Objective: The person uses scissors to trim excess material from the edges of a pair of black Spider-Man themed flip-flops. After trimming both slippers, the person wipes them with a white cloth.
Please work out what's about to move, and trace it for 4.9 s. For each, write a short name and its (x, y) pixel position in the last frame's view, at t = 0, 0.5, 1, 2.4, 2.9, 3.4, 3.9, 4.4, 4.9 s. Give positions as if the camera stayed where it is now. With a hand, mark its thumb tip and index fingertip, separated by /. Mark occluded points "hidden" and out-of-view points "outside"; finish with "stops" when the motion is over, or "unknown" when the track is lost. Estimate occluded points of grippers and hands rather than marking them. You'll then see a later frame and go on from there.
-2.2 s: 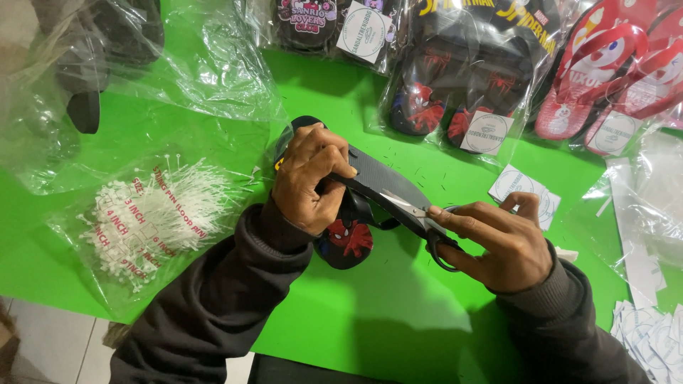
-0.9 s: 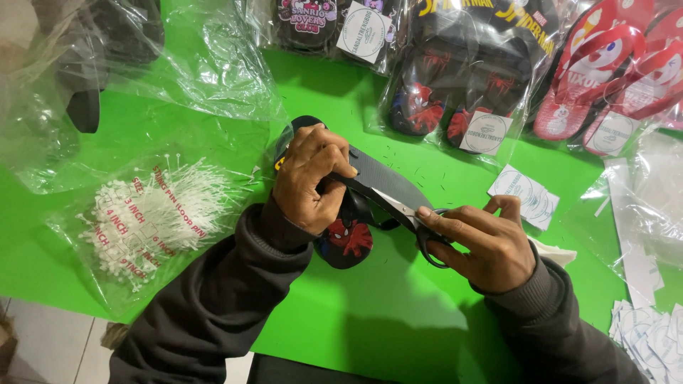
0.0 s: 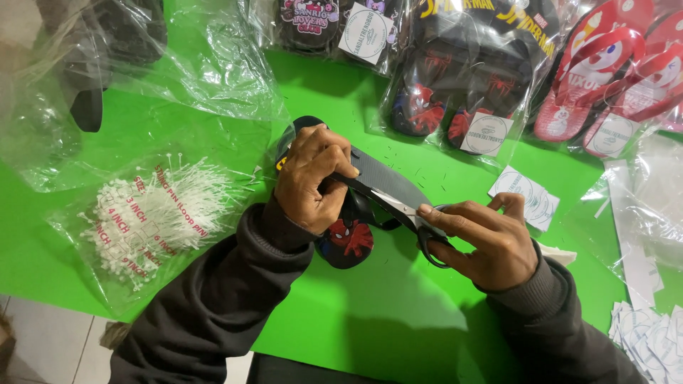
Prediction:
black Spider-Man flip-flop: (377, 188) (376, 187) (376, 188) (375, 190) (378, 203) (381, 214) stops
left hand: (347, 168)/(349, 178) (347, 167)/(350, 179) (346, 168)/(349, 179) (348, 167)/(352, 180) (336, 183)/(350, 182) (338, 194)/(355, 186) (340, 192)/(357, 188) (339, 189)/(354, 185) (336, 187)/(351, 183)
right hand: (428, 235)/(423, 209) (425, 234)/(418, 210) (424, 233)/(417, 208) (423, 232)/(415, 208) (441, 246)/(427, 213) (443, 242)/(432, 214) (433, 239)/(426, 216) (433, 234)/(423, 213) (431, 230)/(425, 210)

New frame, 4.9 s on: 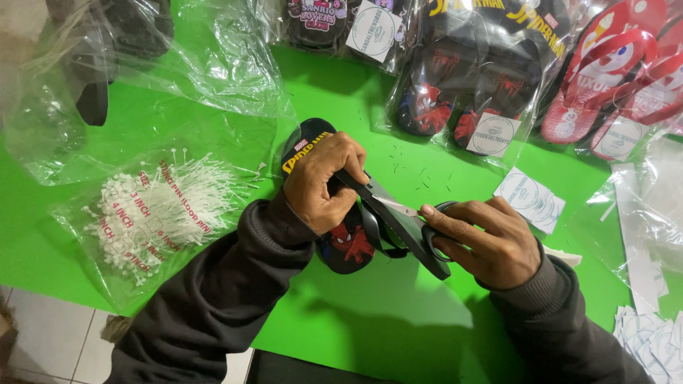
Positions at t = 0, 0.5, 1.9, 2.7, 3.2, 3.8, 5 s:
left hand: (341, 187)/(356, 182) (341, 187)/(357, 183) (340, 186)/(357, 181) (341, 185)/(357, 181) (354, 174)/(361, 182) stops

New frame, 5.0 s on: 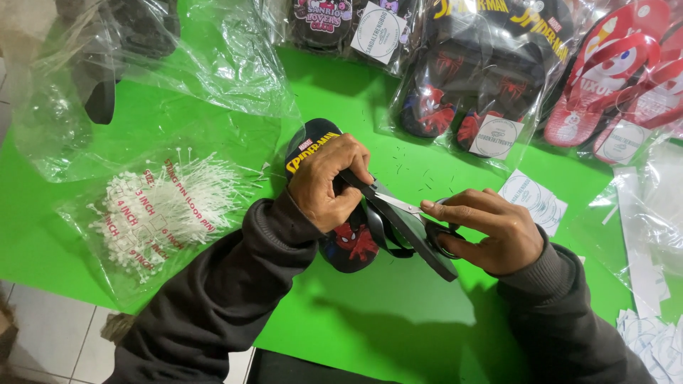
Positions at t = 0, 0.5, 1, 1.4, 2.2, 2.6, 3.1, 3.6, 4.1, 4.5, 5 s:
black Spider-Man flip-flop: (391, 215) (390, 215) (390, 216) (393, 217) (423, 185) (468, 215) (450, 247) (420, 258) (413, 261) (406, 265) (402, 267)
black-handled scissors: (420, 212) (417, 210) (418, 210) (419, 211) (527, 228) (546, 222) (500, 248) (481, 256) (464, 269) (459, 275) (455, 274)
left hand: (356, 176)/(366, 183) (356, 176)/(365, 184) (356, 175)/(365, 184) (359, 175)/(366, 184) (380, 182)/(361, 160) (418, 259)/(417, 208) (442, 289)/(439, 219) (431, 248)/(425, 211) (419, 242)/(414, 207) (426, 250)/(418, 209) (422, 250)/(415, 210)
right hand: (437, 230)/(427, 209) (434, 227)/(423, 208) (434, 227)/(424, 207) (434, 226)/(425, 207) (523, 247)/(537, 218) (525, 249)/(540, 214) (472, 263)/(497, 228) (471, 283)/(479, 246) (471, 303)/(462, 269) (486, 301)/(466, 291) (489, 296)/(466, 294)

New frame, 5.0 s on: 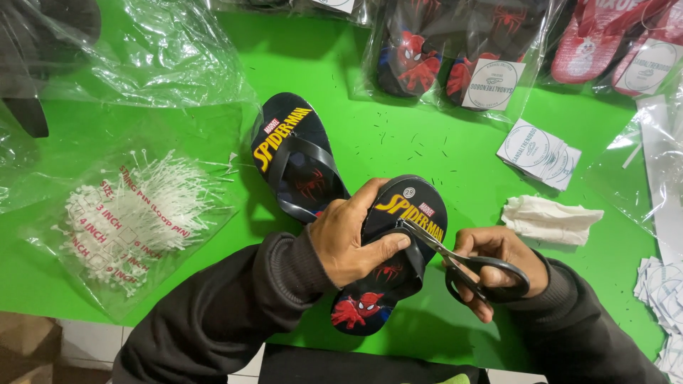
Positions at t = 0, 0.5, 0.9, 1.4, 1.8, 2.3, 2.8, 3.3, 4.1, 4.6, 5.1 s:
black Spider-Man flip-flop: (388, 256) (390, 258) (390, 262) (384, 266) (376, 268) (370, 271) (355, 277) (353, 278) (345, 281) (397, 217) (409, 208)
black-handled scissors: (449, 256) (449, 258) (450, 261) (448, 267) (446, 268) (444, 271) (436, 274) (438, 275) (439, 282) (466, 233) (469, 216)
left hand: (408, 238)/(398, 189) (409, 243)/(402, 196) (407, 247)/(400, 196) (403, 258)/(404, 206) (400, 259)/(403, 211) (395, 264)/(406, 216) (386, 273)/(392, 225) (383, 275)/(393, 225) (379, 281)/(395, 229) (368, 176)/(373, 157) (386, 182)/(381, 185)
right hand: (487, 279)/(463, 275) (486, 285)/(459, 272) (483, 292)/(458, 273) (481, 299)/(456, 277) (485, 298)/(456, 282) (480, 302)/(454, 282) (472, 303)/(448, 285) (471, 303)/(448, 283) (468, 305)/(446, 286) (456, 270)/(456, 209) (452, 240)/(464, 198)

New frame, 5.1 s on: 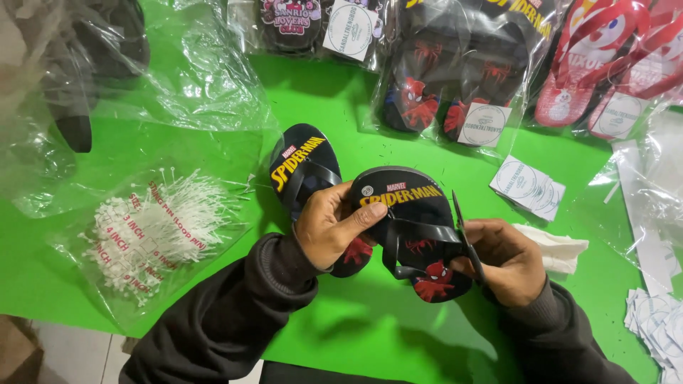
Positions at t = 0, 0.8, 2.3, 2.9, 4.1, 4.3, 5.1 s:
black Spider-Man flip-flop: (411, 229) (404, 181) (407, 184) (430, 191) (380, 179) (378, 180) (378, 171)
black-handled scissors: (465, 240) (432, 239) (429, 236) (560, 185) (483, 222) (472, 227) (439, 242)
left hand: (392, 202)/(388, 206) (364, 206)/(350, 155) (358, 207)/(352, 161) (362, 214)/(356, 166) (399, 225)/(402, 217) (390, 227)/(386, 228) (386, 227)/(382, 199)
right hand: (450, 262)/(461, 223) (445, 261)/(447, 235) (439, 249)/(437, 233) (528, 210)/(537, 176) (449, 245)/(465, 215) (441, 253)/(454, 223) (442, 252)/(454, 232)

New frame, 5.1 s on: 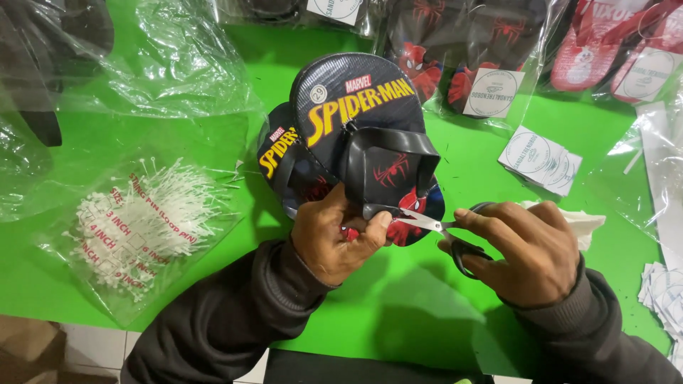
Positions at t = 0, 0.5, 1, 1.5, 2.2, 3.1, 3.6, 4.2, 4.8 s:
black Spider-Man flip-flop: (374, 155) (385, 160) (396, 163) (391, 160) (360, 153) (354, 184) (401, 195) (406, 197) (405, 198)
black-handled scissors: (443, 228) (444, 235) (451, 232) (445, 233) (473, 225) (499, 237) (503, 215) (490, 218) (494, 215)
left hand: (384, 217)/(380, 185) (392, 228)/(369, 219) (392, 224)/(379, 207) (384, 218)/(376, 209) (370, 212)/(366, 210) (393, 233)/(396, 215) (394, 223)/(354, 141) (419, 214)/(400, 168) (413, 212)/(397, 176)
right hand: (446, 238)/(460, 217) (443, 261)/(458, 230) (477, 223)/(465, 216) (457, 234)/(465, 218) (454, 264)/(481, 220) (468, 268)/(493, 207) (476, 212)/(498, 194) (503, 228)/(509, 203) (506, 217)/(511, 204)

